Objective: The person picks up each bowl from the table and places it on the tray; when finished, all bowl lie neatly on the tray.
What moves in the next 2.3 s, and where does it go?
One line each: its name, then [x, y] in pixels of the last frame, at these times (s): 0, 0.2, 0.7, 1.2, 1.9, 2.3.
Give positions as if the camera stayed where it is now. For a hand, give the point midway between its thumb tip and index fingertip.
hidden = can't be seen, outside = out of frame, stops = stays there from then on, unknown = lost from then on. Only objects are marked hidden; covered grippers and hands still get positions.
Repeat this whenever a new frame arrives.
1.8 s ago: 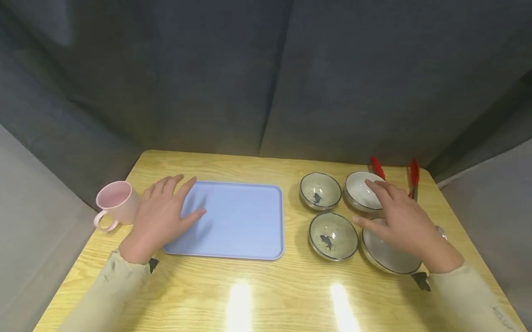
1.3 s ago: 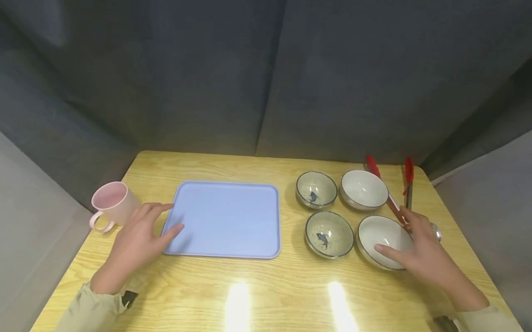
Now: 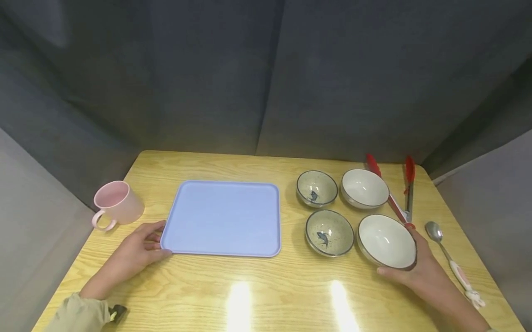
white bowl with dark rim: [387, 243] [387, 242] [386, 242] [386, 241] [380, 218] [355, 202]
right hand: [401, 242] [400, 241] [400, 240] [400, 240] [394, 218] [366, 202]

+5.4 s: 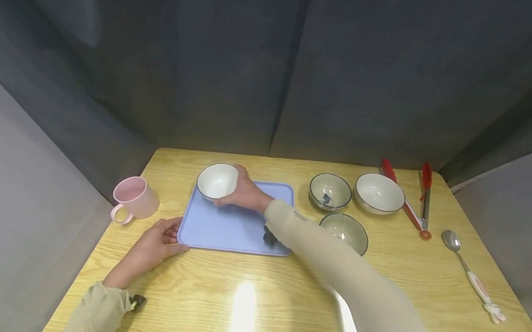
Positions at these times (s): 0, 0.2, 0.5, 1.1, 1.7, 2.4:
right hand: [233, 182] [234, 182] [232, 181] [235, 182] [247, 188] [298, 180]

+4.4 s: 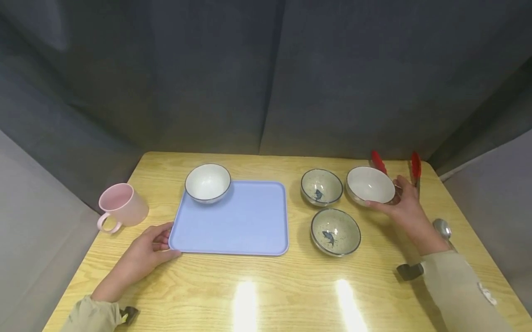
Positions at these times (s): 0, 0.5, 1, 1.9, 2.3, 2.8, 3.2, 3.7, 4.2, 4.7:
white bowl with dark rim: [371, 186] [371, 187] [371, 187] [371, 187] [371, 187] [371, 187] [372, 187] [374, 186] [370, 178] [357, 173]
right hand: [388, 186] [387, 188] [385, 189] [377, 190] [379, 190] [381, 189] [382, 190] [385, 189] [382, 181] [371, 176]

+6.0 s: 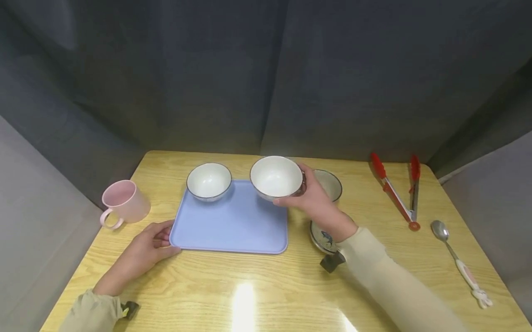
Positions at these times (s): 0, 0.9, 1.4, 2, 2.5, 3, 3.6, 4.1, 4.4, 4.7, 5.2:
white bowl with dark rim: [276, 178] [259, 177] [259, 179] [257, 181] stops
right hand: [293, 180] [274, 178] [274, 180] [271, 182] [270, 184] [271, 187] [272, 186] [276, 182] [283, 183] [292, 185] [317, 191]

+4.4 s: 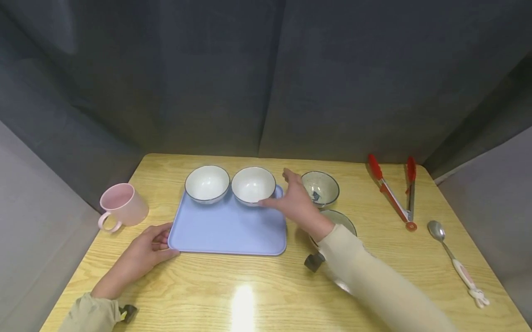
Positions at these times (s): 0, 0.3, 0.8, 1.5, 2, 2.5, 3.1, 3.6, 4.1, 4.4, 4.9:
beige bowl with blue fish pattern: [339, 224] [339, 224] [339, 224] [339, 224] [339, 224] [333, 233] stops
right hand: [281, 184] [290, 187] [315, 192] [332, 211] [341, 219] [343, 229] [344, 233] stops

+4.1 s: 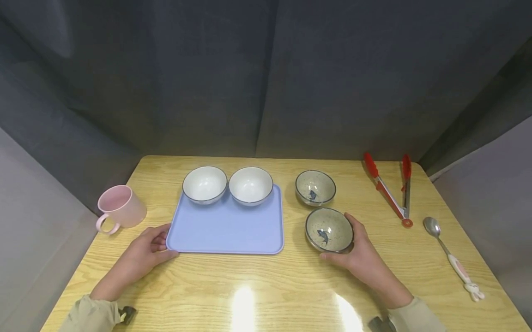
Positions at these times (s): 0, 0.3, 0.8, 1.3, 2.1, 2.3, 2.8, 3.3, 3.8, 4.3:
beige bowl with blue fish pattern: [329, 231] [329, 231] [330, 231] [326, 232] [303, 230] [297, 227] [270, 227] [246, 224] [221, 226] [204, 224]
right hand: [340, 232] [339, 232] [339, 233] [335, 233] [314, 230] [308, 227] [282, 226] [259, 223] [235, 225] [220, 224]

